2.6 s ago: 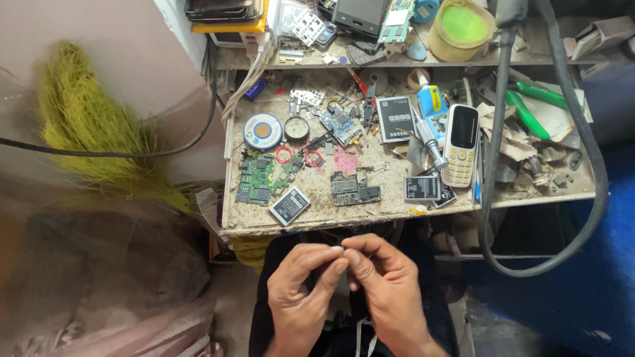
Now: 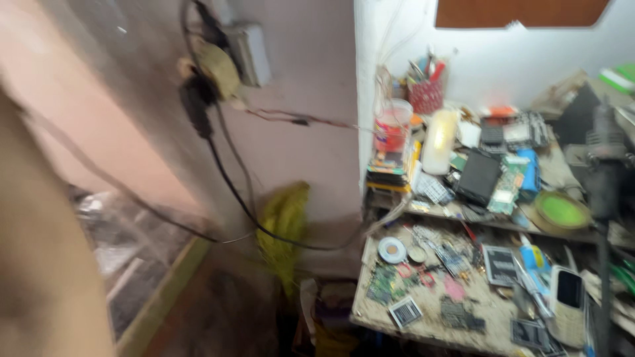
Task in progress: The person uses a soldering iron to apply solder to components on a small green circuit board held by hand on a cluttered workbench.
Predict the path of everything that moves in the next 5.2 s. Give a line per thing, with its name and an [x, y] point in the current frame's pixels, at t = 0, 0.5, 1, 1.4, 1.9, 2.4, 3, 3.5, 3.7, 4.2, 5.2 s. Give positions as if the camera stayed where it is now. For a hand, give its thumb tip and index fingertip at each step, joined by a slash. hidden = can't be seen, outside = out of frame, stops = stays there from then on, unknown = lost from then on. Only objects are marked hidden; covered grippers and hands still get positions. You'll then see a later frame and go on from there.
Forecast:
blue-handled soldering iron: hidden [301, 243] outside outside [495, 330] [455, 309] [473, 312] [472, 306] [466, 304] [470, 309] [470, 304]
small dark green circuit board: [460, 315] [460, 315] [460, 315] [460, 315] [430, 274] [427, 276] [431, 280] [427, 275] [421, 280] stops
tiny metal component: hidden hidden hidden [394, 323] hidden hidden hidden hidden [445, 294] [445, 301] [440, 301]
left hand: [284, 158]/[283, 152] [363, 296]/[363, 287] outside [389, 335]/[388, 323] [428, 289]/[433, 276] [425, 285]/[428, 274] [428, 285]/[431, 273] [434, 290]/[437, 280] [441, 303]/[442, 291] [440, 308]/[437, 303] [433, 306]/[436, 313]

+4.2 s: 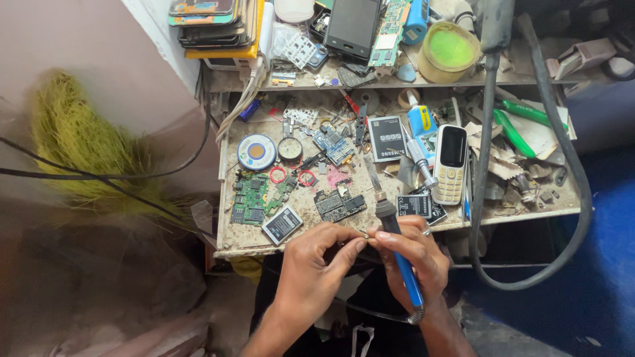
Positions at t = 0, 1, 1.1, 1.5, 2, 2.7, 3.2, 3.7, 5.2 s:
blue-handled soldering iron: [396, 244] [396, 237] [389, 240] [398, 235] [406, 246] [406, 264] stops
left hand: [360, 244]/[357, 237] [353, 239]/[357, 244] [355, 241]/[357, 243] [360, 247]/[354, 238] [340, 216]/[343, 199] [341, 214]/[344, 198] [337, 215]/[344, 198] stops
right hand: [368, 243]/[381, 233] [371, 232]/[384, 219] [368, 236]/[379, 221] [377, 240]/[387, 222] [399, 246]/[406, 215] [394, 255]/[398, 242] stops

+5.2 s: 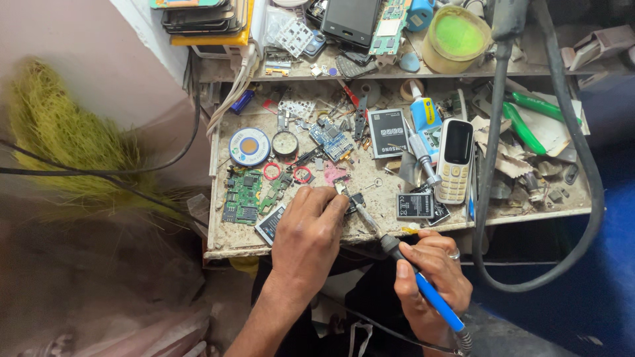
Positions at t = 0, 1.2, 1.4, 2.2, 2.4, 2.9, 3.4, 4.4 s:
blue-handled soldering iron: [413, 272] [365, 258] [360, 250] [462, 266] [481, 283] [569, 328] [530, 318] [479, 281]
small dark green circuit board: [351, 201] hidden hidden hidden hidden [513, 237] [477, 228] [409, 212]
left hand: [334, 218]/[343, 199] [332, 206]/[331, 202] [344, 208]/[343, 203] [440, 210]/[442, 208] [428, 216]/[429, 215] [489, 231]/[496, 228] [449, 230]/[463, 221] [390, 220]/[397, 209]
right hand: [401, 260]/[404, 246] [359, 255]/[354, 239] [357, 243]/[357, 232] [463, 277]/[452, 250] [477, 292]/[467, 264] [550, 297]/[566, 291] [509, 296]/[525, 283] [459, 268]/[465, 252]

